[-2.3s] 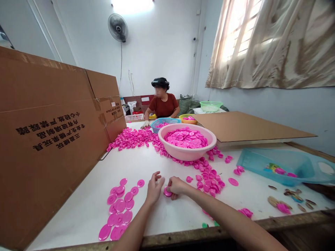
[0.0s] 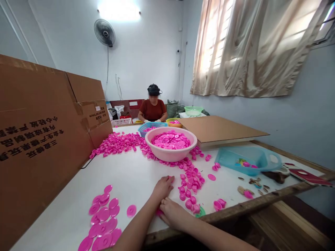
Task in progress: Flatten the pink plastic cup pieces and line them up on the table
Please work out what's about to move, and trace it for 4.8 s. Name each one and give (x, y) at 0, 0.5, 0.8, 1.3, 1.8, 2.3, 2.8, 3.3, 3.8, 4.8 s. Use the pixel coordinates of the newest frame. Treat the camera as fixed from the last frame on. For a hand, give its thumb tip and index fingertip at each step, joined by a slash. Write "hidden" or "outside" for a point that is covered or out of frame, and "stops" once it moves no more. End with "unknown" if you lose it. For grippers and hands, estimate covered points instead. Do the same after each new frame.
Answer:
pink plastic disc: (160, 211) (151, 188) (147, 190) (149, 209) (143, 200) (149, 192) (153, 203) (151, 205) (155, 206) (159, 188)
pink plastic cup piece: (170, 180) (164, 190) (160, 198) (152, 212) (151, 210) (153, 209) (154, 207) hidden hidden (155, 191)
left hand: (171, 186)/(175, 177) (151, 192)/(147, 178) (150, 193)/(147, 179) (145, 189)/(145, 182) (142, 188)/(144, 187) (151, 214)/(144, 186) (157, 215)/(150, 186) (154, 213)/(147, 188) (149, 189)/(150, 185) (149, 191)/(149, 184)
right hand: (160, 214)/(158, 210) (154, 183)/(151, 186) (150, 186)/(150, 188) (150, 205)/(151, 205) (150, 198)/(151, 200) (149, 188)/(147, 190) (154, 198)/(150, 201) (154, 198)/(151, 203) (153, 198)/(152, 203) (161, 186)/(156, 179)

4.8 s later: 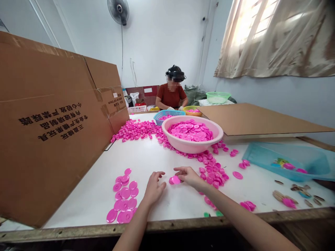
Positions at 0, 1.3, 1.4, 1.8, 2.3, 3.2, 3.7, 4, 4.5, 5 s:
pink plastic disc: (176, 179) (176, 187) (177, 187) (163, 194) hidden hidden hidden hidden hidden hidden
pink plastic disc: (149, 192) (149, 192) (149, 192) (161, 195) (174, 200) (188, 181) (179, 182) (179, 183) (178, 185) (178, 178)
left hand: (166, 181)/(166, 174) (169, 174)/(170, 167) (170, 175)/(170, 167) (159, 178)/(160, 179) unknown
right hand: (178, 177)/(173, 170) (175, 183)/(178, 187) (174, 184)/(179, 187) (166, 187)/(164, 190) (174, 202)/(173, 202) (187, 178)/(183, 177) (178, 180)/(178, 180) (177, 181)/(178, 181) (176, 181)/(177, 183) (177, 179)/(181, 182)

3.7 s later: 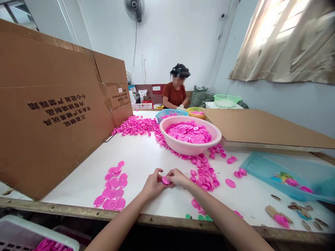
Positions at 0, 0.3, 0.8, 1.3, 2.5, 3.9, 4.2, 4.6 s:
pink plastic disc: hidden hidden hidden hidden hidden (157, 175) (156, 176) (159, 182)
left hand: (168, 185)/(165, 173) (168, 185)/(165, 173) (161, 167)/(159, 164) (161, 166)/(163, 162) (181, 182)/(185, 178) (157, 177)/(156, 167) (153, 165)/(152, 163) (156, 168)/(156, 164)
right hand: (166, 179)/(166, 179) (165, 180)/(166, 180) (165, 180)/(165, 181) (166, 177)/(169, 181) (150, 198)/(146, 193) (156, 174)/(158, 173) (155, 174)/(158, 174) (158, 178)/(159, 178)

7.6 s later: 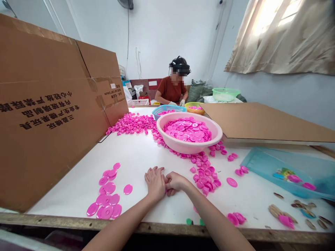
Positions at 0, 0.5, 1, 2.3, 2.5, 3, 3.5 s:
pink plastic disc: (128, 189) (128, 189) (130, 192) (165, 164) (167, 171) (162, 179) (160, 179)
left hand: (161, 176)/(163, 169) (154, 173)/(160, 174) (82, 216)/(75, 204) (158, 179)/(159, 177) (157, 178)/(161, 177) (160, 183)/(161, 177) (160, 181)/(160, 177)
right hand: (163, 189)/(165, 187) (154, 183)/(154, 188) (135, 199)/(127, 192) (166, 165)/(166, 162) (167, 169)/(166, 166) (161, 176)/(161, 175) (158, 177)/(160, 176)

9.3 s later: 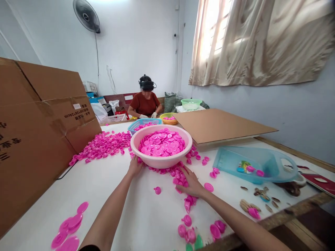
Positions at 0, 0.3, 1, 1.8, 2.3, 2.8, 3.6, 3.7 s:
pink plastic disc: hidden hidden hidden hidden (107, 226) (117, 223) (131, 225) (131, 225)
right hand: (178, 185)/(179, 166) (165, 178)/(168, 168) (173, 197)/(167, 181) (149, 213)/(146, 203) (137, 214)/(131, 213) (134, 213)/(128, 209) (131, 219)/(131, 219) (133, 221)/(134, 222)

